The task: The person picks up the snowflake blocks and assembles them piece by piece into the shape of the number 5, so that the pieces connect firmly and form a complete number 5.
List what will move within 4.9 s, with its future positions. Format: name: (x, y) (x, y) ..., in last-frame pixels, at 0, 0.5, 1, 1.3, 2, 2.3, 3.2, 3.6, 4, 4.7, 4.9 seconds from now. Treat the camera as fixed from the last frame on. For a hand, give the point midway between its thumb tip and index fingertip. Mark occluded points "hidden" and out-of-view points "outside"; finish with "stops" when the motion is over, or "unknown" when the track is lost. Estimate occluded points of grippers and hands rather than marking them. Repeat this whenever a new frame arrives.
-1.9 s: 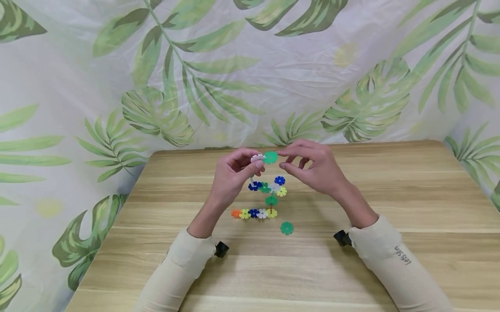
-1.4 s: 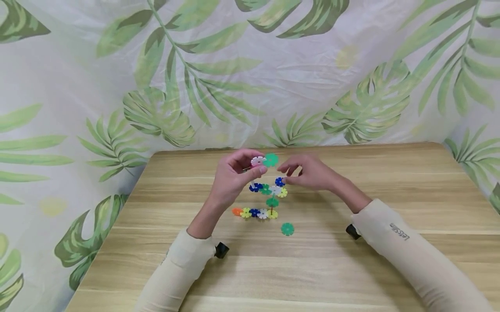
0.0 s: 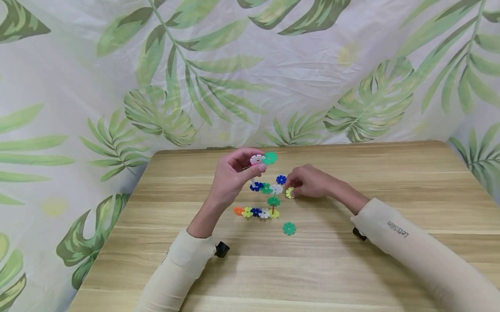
yellow snowflake block: (290, 193) (295, 173) (308, 153) (301, 152) (290, 153) (285, 155) (280, 157) (279, 157) (279, 157) (277, 158) (276, 160)
right hand: (279, 192) (287, 171) (298, 154) (293, 153) (281, 153) (277, 155) (272, 158) stops

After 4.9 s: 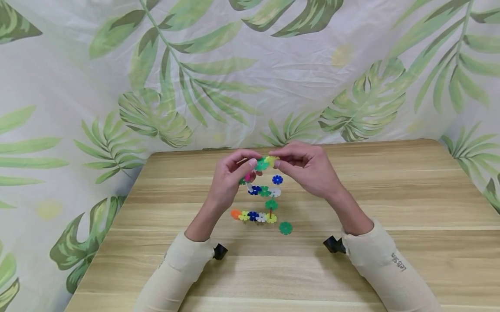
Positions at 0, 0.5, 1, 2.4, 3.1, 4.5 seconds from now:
green snowflake block: (286, 228) (286, 228) (286, 228) (286, 228) (285, 228) (290, 167)
right hand: (264, 161) (264, 160) (262, 162) (275, 211) (274, 225) (280, 164)

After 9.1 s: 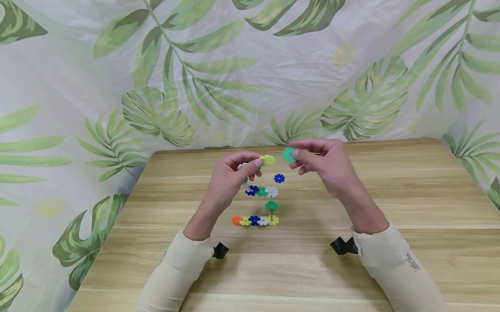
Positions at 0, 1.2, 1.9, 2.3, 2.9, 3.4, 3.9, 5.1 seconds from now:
yellow snowflake block: (268, 160) (269, 160) (266, 160) (267, 156) (265, 153) (260, 158) stops
green snowflake block: (290, 155) (280, 160) (277, 160) (279, 156) (277, 154) (273, 157) stops
right hand: (279, 152) (271, 155) (268, 157) (272, 153) (270, 153) (269, 158) (274, 153) (269, 177)

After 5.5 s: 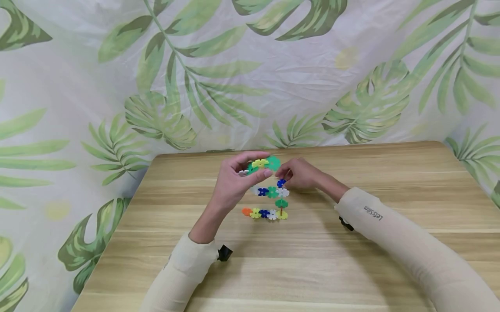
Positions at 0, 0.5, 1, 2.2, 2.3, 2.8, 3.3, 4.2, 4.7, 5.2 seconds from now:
blue snowflake block: (281, 184) (288, 182) (293, 160) (287, 163) (286, 163) (285, 164) (286, 164) (285, 164) (284, 163) (285, 172)
right hand: (271, 181) (277, 181) (282, 161) (277, 164) (277, 165) (275, 166) (276, 166) (277, 179) (275, 190) (272, 195)

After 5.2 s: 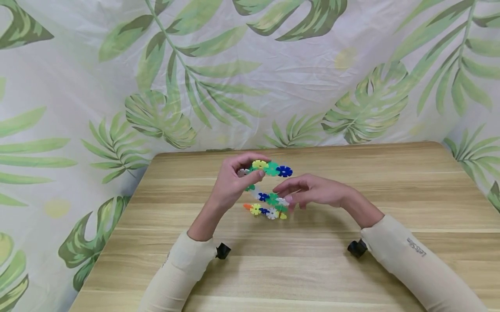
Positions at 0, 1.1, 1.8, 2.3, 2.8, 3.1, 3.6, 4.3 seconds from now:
multicolored snowflake block assembly: (268, 198) (275, 192) (276, 193) (280, 192) (286, 193) (287, 196) (287, 196) (293, 197)
yellow snowflake block: (259, 166) (272, 156) (283, 161) (288, 157) (294, 162) (297, 164) (298, 165) (313, 169)
green snowflake block: (272, 169) (283, 162) (290, 172) (293, 167) (298, 172) (301, 175) (299, 176) (307, 178)
blue snowflake block: (284, 172) (294, 167) (298, 182) (300, 177) (303, 183) stops
left hand: (258, 167) (267, 160) (270, 161) (274, 157) (278, 158) (280, 160) (279, 160) (274, 192)
right hand: (271, 194) (276, 194) (277, 190) (291, 158) (287, 162) (287, 163) (288, 164) (304, 169)

